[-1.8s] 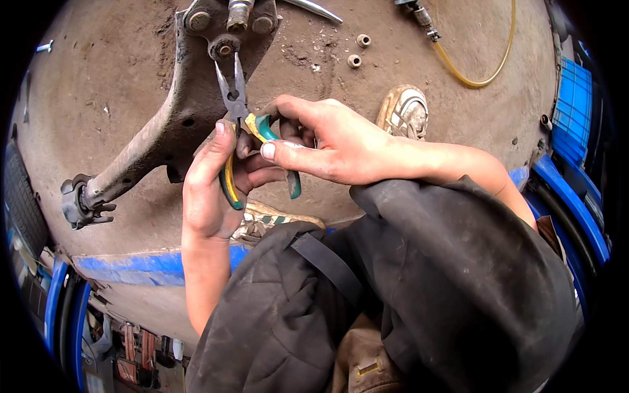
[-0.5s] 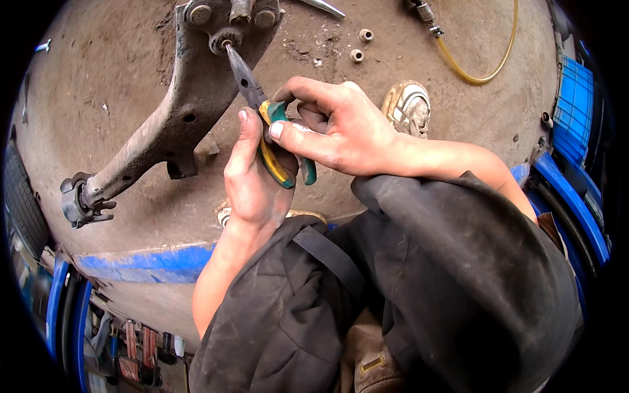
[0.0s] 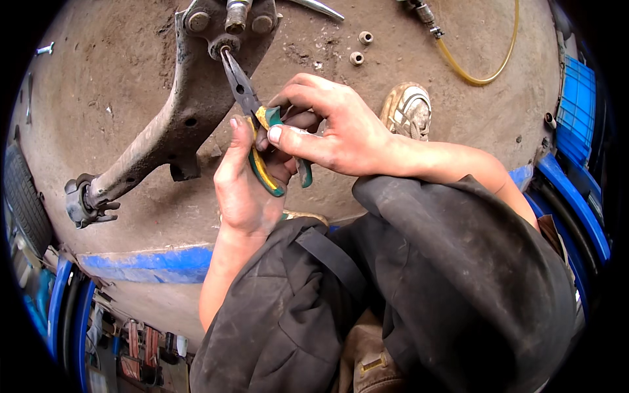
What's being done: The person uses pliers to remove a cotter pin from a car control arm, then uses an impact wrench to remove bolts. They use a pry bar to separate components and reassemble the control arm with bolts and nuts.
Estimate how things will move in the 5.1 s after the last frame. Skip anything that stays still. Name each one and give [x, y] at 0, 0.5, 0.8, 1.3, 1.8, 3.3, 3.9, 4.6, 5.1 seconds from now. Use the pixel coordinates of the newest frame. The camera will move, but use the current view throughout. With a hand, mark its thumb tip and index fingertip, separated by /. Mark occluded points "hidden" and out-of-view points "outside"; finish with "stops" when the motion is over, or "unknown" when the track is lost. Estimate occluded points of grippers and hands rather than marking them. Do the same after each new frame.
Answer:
green and yellow needle-nose pliers: [253, 110] [257, 109] [256, 109] [279, 101] [251, 109] [253, 87] [262, 100] [270, 99] [267, 100]
left hand: [227, 116]/[278, 120] [226, 116]/[264, 141] [226, 116]/[270, 129] [251, 107]/[304, 115] [229, 117]/[266, 137] [237, 95]/[261, 92] [242, 72]/[268, 71] [236, 74]/[271, 72] [232, 74]/[267, 66]
right hand: [279, 136]/[282, 107] [282, 134]/[296, 111] [279, 135]/[295, 113] [296, 133]/[302, 102] [280, 132]/[296, 111] [275, 131]/[273, 152] [290, 131]/[272, 144] [288, 132]/[270, 132] [290, 126]/[262, 138]

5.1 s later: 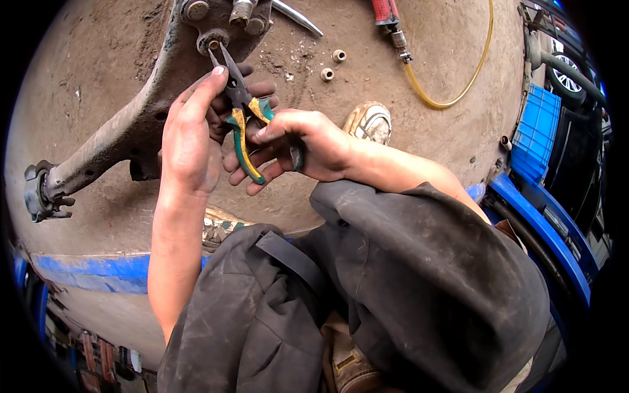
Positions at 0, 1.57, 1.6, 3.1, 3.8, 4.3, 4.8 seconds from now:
green and yellow needle-nose pliers: [243, 102] [243, 107] [243, 107] [248, 103] [254, 99] [266, 94] [248, 98]
left hand: [214, 71]/[247, 69] [210, 76]/[241, 81] [210, 76]/[241, 81] [214, 76]/[244, 80] [223, 72]/[252, 80] [228, 75]/[252, 77] [245, 77]/[241, 77]
right hand: [262, 131]/[231, 141] [239, 141]/[248, 149] [239, 140]/[249, 147] [241, 139]/[253, 141] [250, 135]/[255, 140] [281, 117]/[296, 122] [269, 113]/[275, 119]

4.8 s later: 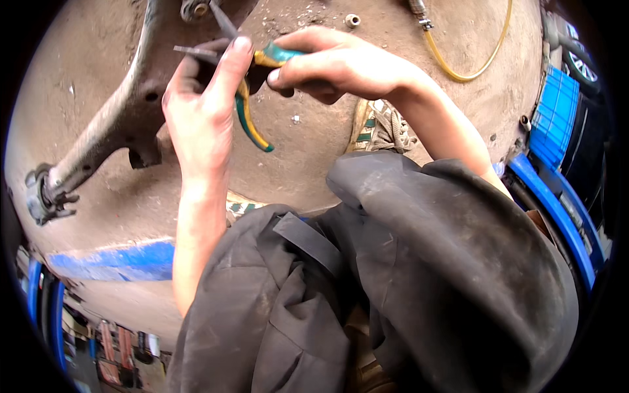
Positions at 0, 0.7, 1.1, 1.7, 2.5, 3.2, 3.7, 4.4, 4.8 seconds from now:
green and yellow needle-nose pliers: [248, 67] [240, 67] [239, 67] [221, 77] [226, 72] [231, 75] [217, 71] [239, 77] [238, 72]
left hand: [241, 43]/[239, 45] [223, 42]/[233, 42] [222, 41]/[235, 45] [212, 43]/[221, 51] [217, 37]/[232, 41] [223, 38]/[234, 40] [206, 35]/[223, 41] [225, 45]/[239, 48] [225, 36]/[237, 44]
right hand: [273, 81]/[281, 89] [238, 79]/[233, 28] [244, 77]/[235, 26] [231, 78]/[219, 32] [241, 71]/[224, 28] [244, 73]/[231, 32] [231, 70]/[215, 30] [249, 75]/[235, 34] [248, 69]/[232, 27]

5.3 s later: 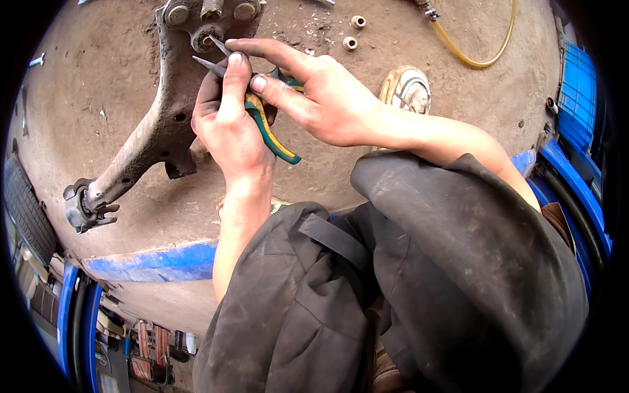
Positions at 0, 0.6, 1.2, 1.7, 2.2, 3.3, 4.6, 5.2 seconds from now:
green and yellow needle-nose pliers: [249, 90] [244, 101] [247, 92] [254, 94] [255, 95] [254, 95] [262, 86] [253, 90]
left hand: [234, 59]/[248, 62] [226, 73]/[240, 73] [229, 63]/[243, 65] [234, 66]/[247, 69] [235, 66]/[247, 68] [235, 66]/[247, 63] [246, 55]/[255, 57] [237, 59]/[252, 64]
right hand: [257, 87]/[239, 50] [254, 101]/[233, 62] [257, 92]/[237, 53] [262, 94]/[242, 56] [263, 93]/[242, 54] [260, 93]/[241, 49] [265, 84]/[249, 37] [260, 87]/[241, 42]

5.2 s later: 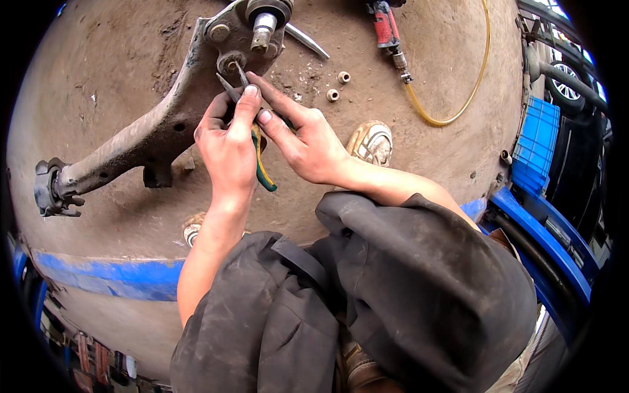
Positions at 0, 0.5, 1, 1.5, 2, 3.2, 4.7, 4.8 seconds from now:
green and yellow needle-nose pliers: [255, 120] [245, 143] [255, 123] [265, 117] [260, 114] [265, 116] [271, 124] [273, 121]
left hand: [250, 89]/[259, 97] [233, 111]/[240, 114] [255, 94]/[262, 98] [260, 84]/[269, 96] [251, 81]/[264, 89] [258, 84]/[269, 93] [253, 92]/[265, 106] [256, 91]/[267, 103]
right hand: [263, 118]/[256, 74] [251, 141]/[242, 96] [267, 121]/[262, 83] [272, 116]/[270, 75] [268, 121]/[269, 76] [273, 120]/[270, 78] [274, 125]/[270, 86] [274, 125]/[270, 85]

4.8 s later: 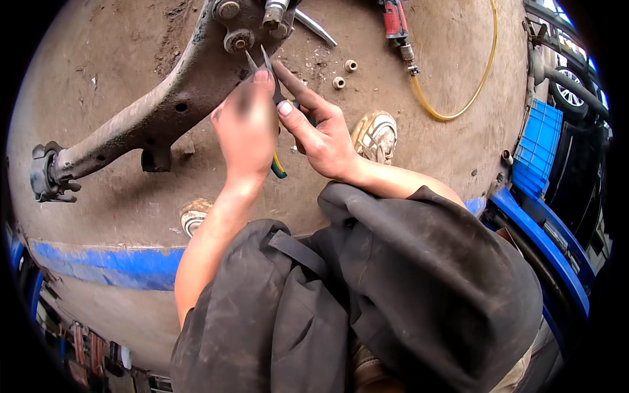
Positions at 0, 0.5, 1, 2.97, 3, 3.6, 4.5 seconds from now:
green and yellow needle-nose pliers: [277, 104] [262, 95] [262, 99] [270, 94] [270, 94] [263, 91] [269, 107]
left hand: [260, 72]/[272, 87] [251, 58]/[268, 71] [252, 65]/[267, 76] [258, 55]/[276, 65] [257, 55]/[275, 65] [241, 52]/[266, 76] [254, 75]/[274, 98]
right hand: [279, 108]/[276, 68] [271, 101]/[268, 60] [271, 105]/[270, 63] [278, 96]/[276, 55] [278, 96]/[275, 55] [271, 101]/[263, 57] [284, 104]/[264, 81]

